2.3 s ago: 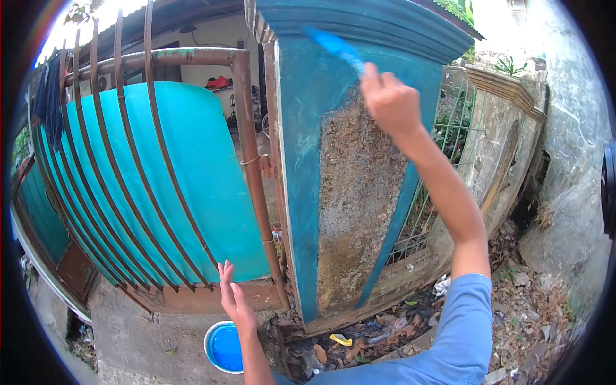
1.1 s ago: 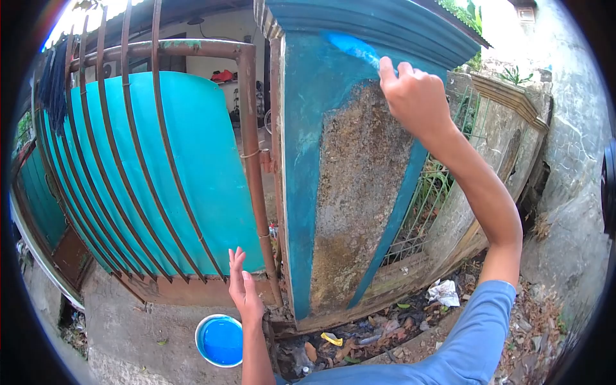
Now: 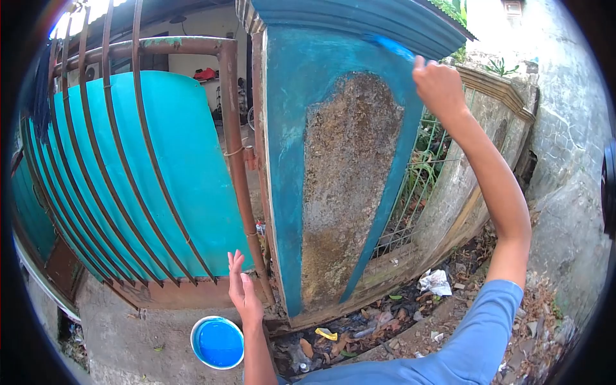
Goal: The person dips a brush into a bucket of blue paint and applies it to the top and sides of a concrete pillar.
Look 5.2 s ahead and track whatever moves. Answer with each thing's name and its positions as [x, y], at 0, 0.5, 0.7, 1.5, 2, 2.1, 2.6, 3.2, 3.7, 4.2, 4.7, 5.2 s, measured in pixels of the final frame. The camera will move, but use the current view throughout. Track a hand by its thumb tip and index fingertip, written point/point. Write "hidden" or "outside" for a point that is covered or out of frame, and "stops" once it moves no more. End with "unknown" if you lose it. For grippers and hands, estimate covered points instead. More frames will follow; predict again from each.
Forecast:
blue paintbrush: [393, 47] [424, 53] [307, 36] [309, 42] [289, 33] [310, 32] [324, 39] [333, 31] [419, 48] [257, 29] [296, 10] [301, 8]
left hand: [243, 274]/[242, 257] [219, 284]/[218, 267] [213, 285]/[213, 269] [217, 281]/[216, 265] [227, 281]/[227, 264] [232, 279]/[232, 262] unknown
right hand: [424, 72]/[427, 72] [429, 70]/[435, 77] [314, 62]/[324, 70] [359, 78]/[357, 60] [349, 61]/[351, 55] [354, 61]/[353, 51] [368, 67]/[367, 52] [380, 61]/[380, 50] [421, 66]/[425, 74] [283, 66]/[294, 54] [348, 43]/[343, 18] [366, 34]/[355, 12]

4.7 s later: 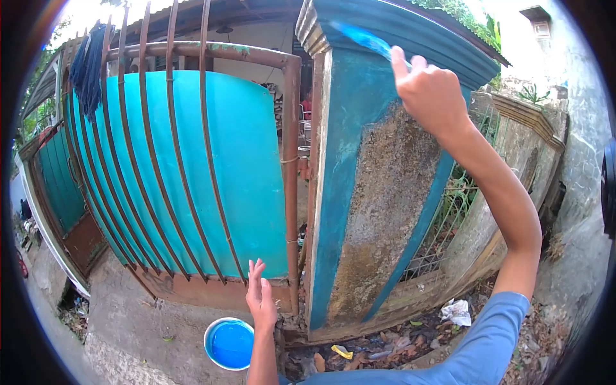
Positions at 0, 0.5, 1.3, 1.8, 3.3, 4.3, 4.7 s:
blue paintbrush: [367, 40] [371, 40] [506, 84] [371, 59] [460, 58] [335, 225] [242, 354]
left hand: [263, 279]/[266, 265] [294, 280]/[295, 265] [327, 283]/[326, 269] [318, 284]/[318, 271] unknown
right hand: [407, 74]/[404, 52] [422, 67]/[414, 48] [505, 107]/[506, 107] [380, 94]/[388, 94] [470, 84]/[472, 80] [358, 249]/[355, 242] [252, 357]/[261, 363]

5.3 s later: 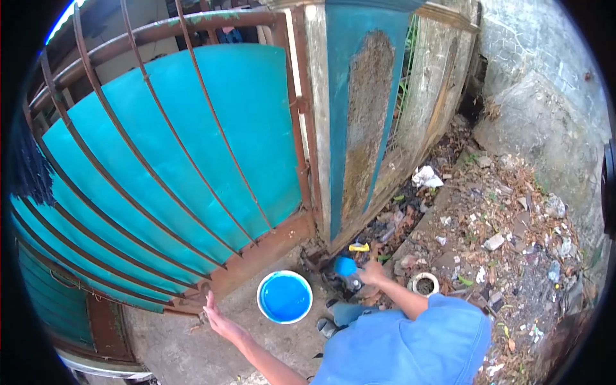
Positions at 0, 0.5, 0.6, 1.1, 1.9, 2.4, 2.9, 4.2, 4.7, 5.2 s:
blue paintbrush: [346, 267] [345, 275] [328, 283] [313, 295] [296, 272] [288, 270] [279, 271] [257, 292] [207, 321] [157, 345]
white bucket of blue paint: [285, 296] [285, 296] [285, 296] [285, 296] [285, 296] [285, 299] [285, 298] [257, 328] [220, 356] [183, 378]
left hand: [204, 309]/[209, 294] [199, 316]/[208, 305] [196, 329]/[206, 318] [242, 343]/[253, 340] [280, 325]/[286, 325] [284, 325]/[287, 323] [288, 323]/[290, 322] [258, 368]/[262, 369] unknown
right hand: [353, 270]/[361, 273] [352, 275]/[355, 280] [335, 283]/[341, 288] [323, 292]/[327, 290] [302, 277]/[303, 274] [294, 275]/[295, 273] [286, 274]/[286, 271] [270, 297]/[271, 292] unknown

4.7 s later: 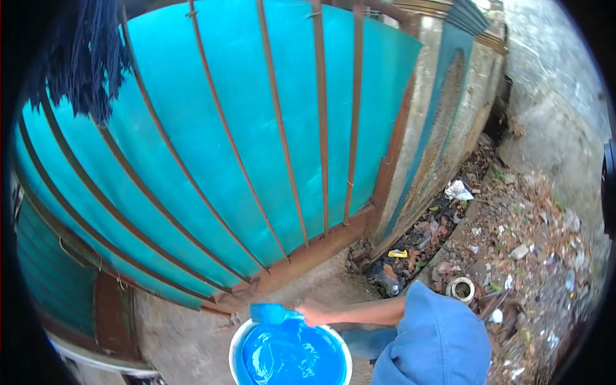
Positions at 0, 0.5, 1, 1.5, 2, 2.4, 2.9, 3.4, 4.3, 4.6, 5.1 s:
blue paintbrush: [267, 326] [199, 357] outside hidden hidden hidden hidden hidden hidden hidden outside
white bucket of blue paint: [271, 366] outside hidden hidden hidden hidden hidden hidden hidden hidden hidden

